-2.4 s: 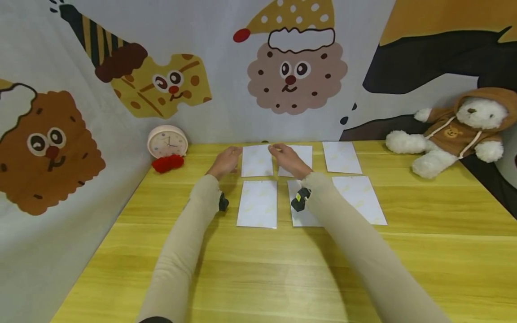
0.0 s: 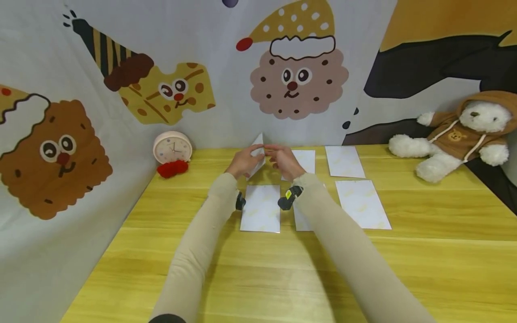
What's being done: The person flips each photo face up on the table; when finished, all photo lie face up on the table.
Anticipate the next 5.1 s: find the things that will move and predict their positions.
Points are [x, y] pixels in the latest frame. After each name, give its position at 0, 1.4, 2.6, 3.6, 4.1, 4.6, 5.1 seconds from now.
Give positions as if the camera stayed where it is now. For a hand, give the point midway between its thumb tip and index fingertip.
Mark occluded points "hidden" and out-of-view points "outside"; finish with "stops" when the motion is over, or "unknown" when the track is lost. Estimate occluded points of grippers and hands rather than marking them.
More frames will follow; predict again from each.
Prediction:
left hand: [265, 149] [247, 144] [249, 166] [248, 156] [283, 160] [292, 164] [307, 160]
right hand: [266, 148] [261, 150] [269, 166] [281, 153] [307, 153] [315, 158] [320, 152]

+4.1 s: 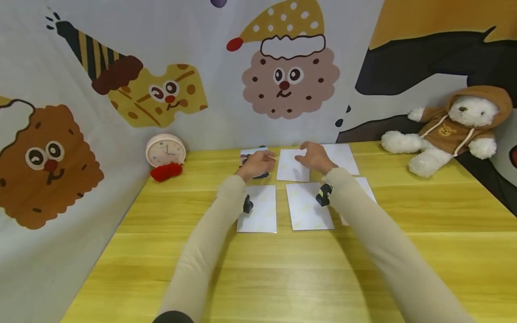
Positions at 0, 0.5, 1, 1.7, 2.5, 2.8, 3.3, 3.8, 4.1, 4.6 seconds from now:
photo of a person in an orange sunset field: [292, 165] [294, 165] [293, 161] [286, 151] [289, 147] [290, 146] [285, 143] [291, 152] [292, 158] [293, 161]
left hand: [277, 160] [286, 164] [301, 159] [296, 149] [287, 141] [283, 143] [272, 142] [280, 158] [281, 164] [283, 167]
right hand: [301, 152] [309, 157] [314, 150] [298, 146] [287, 142] [287, 146] [297, 146] [307, 153] [307, 158] [307, 161]

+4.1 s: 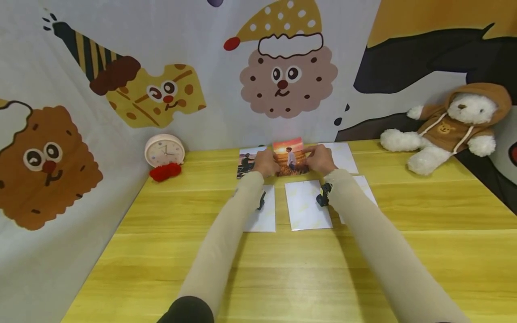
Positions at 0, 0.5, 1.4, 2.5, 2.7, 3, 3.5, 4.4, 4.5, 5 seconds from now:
photo of a seated person with pink blossoms: [342, 157] [342, 157] [342, 157] [340, 155] [340, 151] [336, 142] [335, 145] [331, 140] [330, 139] [328, 146]
left hand: [280, 163] [282, 167] [283, 161] [341, 162] [344, 157] [348, 146] [341, 136] [323, 142] [321, 143] [322, 154]
right hand: [306, 157] [306, 161] [317, 145] [357, 158] [355, 151] [352, 133] [339, 138] [338, 144] [339, 144] [346, 148]

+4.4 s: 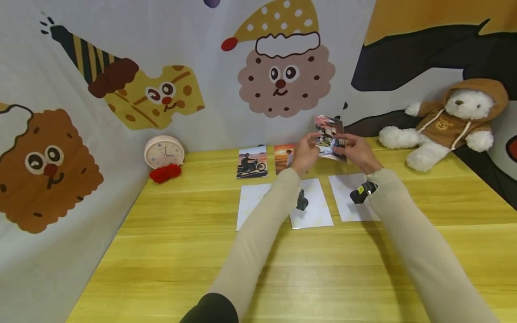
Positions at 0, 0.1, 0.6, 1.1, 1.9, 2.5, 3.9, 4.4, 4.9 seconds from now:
photo of a seated person with pink blossoms: [330, 138] [328, 137] [327, 144] [332, 155] stops
photo of a person in a dark gym: [253, 205] [253, 205] [253, 205] [253, 205] [253, 205] [253, 205] [245, 201] [248, 200] [248, 195]
left hand: [322, 141] [319, 141] [320, 153] [320, 169] unknown
right hand: [337, 142] [338, 142] [345, 146] [347, 156] [346, 136] [277, 185] [265, 186] [256, 183] [248, 181]

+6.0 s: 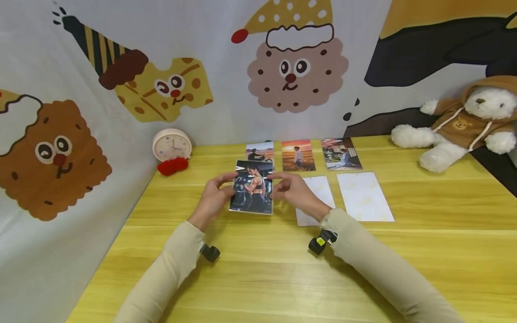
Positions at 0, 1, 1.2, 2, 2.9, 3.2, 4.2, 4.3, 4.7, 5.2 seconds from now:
photo of a person in a dark gym: [252, 188] [254, 200] stops
photo of a person in a green forest: [315, 197] [315, 197] [315, 197] [315, 197] [313, 200] [314, 197] [308, 192] [308, 191] [304, 185] [300, 182]
left hand: [237, 183] [241, 203] [242, 202] [270, 193] [302, 205] [307, 204] [311, 180] [310, 179] [302, 173] [287, 175]
right hand: [271, 186] [268, 199] [268, 197] [293, 189] [331, 181] [337, 173] [311, 175] [309, 174] [300, 174] [304, 180]

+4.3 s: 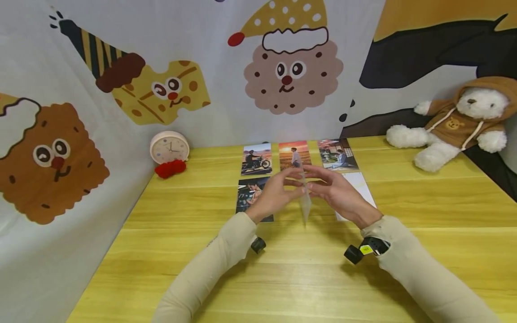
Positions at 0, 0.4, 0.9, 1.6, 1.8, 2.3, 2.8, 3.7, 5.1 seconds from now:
photo of a person in a green forest: [305, 191] [301, 185] [297, 182] [294, 186] [297, 191] [301, 200] [302, 200] [298, 194] [298, 194]
photo with a white back: [356, 192] [356, 192] [356, 192] [356, 192] [356, 192] [356, 192] [356, 192] [356, 192] [346, 180]
left hand: [307, 179] [299, 173] [284, 175] [279, 183] [282, 190] [286, 203] [288, 204] [343, 201] [372, 188]
right hand: [306, 175] [297, 175] [301, 180] [311, 181] [312, 187] [315, 196] [314, 196] [358, 188] [374, 171]

